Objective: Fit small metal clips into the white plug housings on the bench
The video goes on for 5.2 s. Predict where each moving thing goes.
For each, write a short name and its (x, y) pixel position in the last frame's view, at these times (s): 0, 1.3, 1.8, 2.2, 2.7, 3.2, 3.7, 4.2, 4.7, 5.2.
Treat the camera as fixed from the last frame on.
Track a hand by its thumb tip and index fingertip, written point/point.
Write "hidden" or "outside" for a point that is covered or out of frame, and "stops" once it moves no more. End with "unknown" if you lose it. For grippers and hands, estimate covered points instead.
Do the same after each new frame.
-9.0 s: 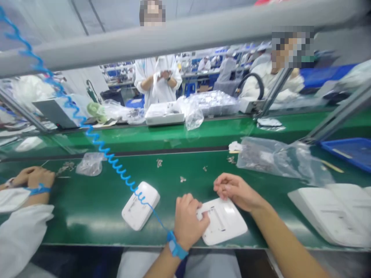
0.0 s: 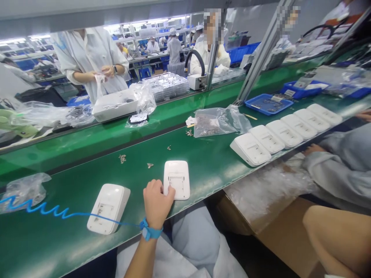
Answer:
left hand: (166, 186)/(162, 194) (166, 189)/(164, 195) (166, 189)/(164, 194) (169, 184)/(161, 193) (169, 185)/(161, 193) (165, 186)/(162, 194) (163, 155)/(160, 153) (174, 139)/(170, 140) (169, 132)/(168, 135) (172, 134)/(167, 134)

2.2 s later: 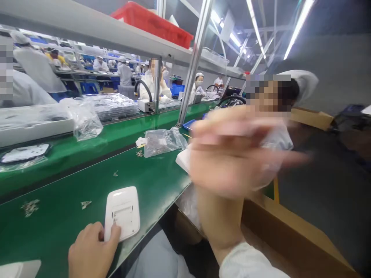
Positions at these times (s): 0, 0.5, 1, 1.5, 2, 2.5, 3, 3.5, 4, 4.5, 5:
left hand: (115, 224)/(102, 243) (115, 225)/(103, 242) (108, 230)/(104, 244) (107, 187)/(104, 185) (123, 164)/(118, 166) (114, 159)/(114, 162) (118, 161)/(114, 161) (116, 162)/(113, 164) (114, 162)/(111, 162) (113, 162)/(112, 162) (114, 166)/(113, 164)

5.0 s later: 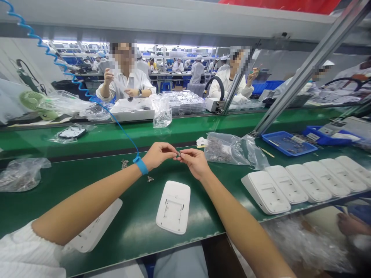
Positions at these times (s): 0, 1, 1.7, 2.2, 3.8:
white plug housing: (173, 207) (173, 207) (173, 207) (175, 211) (151, 206)
small metal clip: (179, 155) (182, 154) (175, 161) (185, 186) hidden
left hand: (179, 155)/(177, 154) (183, 155)/(179, 152) (172, 165)/(176, 159) (176, 199)/(181, 190) (152, 168)/(150, 166)
right hand: (180, 155)/(181, 151) (182, 155)/(185, 151) (175, 159)/(176, 159) (187, 184)/(186, 184) unknown

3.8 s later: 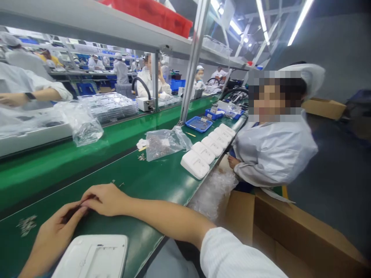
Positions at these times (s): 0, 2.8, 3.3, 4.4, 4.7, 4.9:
small metal clip: hidden (87, 205) hidden (91, 211) stops
left hand: (87, 208)/(84, 206) (86, 214)/(87, 210) (89, 214)/(88, 215) (89, 218)/(87, 209) (90, 217)/(94, 214) (90, 217)/(97, 211)

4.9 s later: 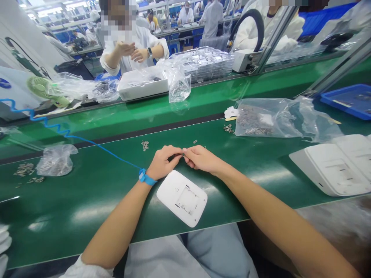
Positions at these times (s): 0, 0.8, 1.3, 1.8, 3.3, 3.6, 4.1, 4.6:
white plug housing: (182, 198) (182, 198) (186, 206) (187, 211) (157, 208) stops
small metal clip: (183, 153) (186, 158) (197, 194) (188, 196) hidden hidden hidden hidden
left hand: (180, 155)/(184, 154) (176, 152)/(178, 151) (180, 188)/(184, 182) (179, 199)/(181, 194) (146, 154)/(147, 154) (144, 152)/(145, 154) (142, 149)/(143, 149) (136, 151)/(137, 146)
right hand: (181, 149)/(188, 161) (186, 156)/(186, 158) (201, 196)/(197, 199) (192, 197)/(190, 200) (150, 148)/(148, 150) (147, 149)/(146, 150) (142, 144)/(143, 145) (150, 147)/(149, 149)

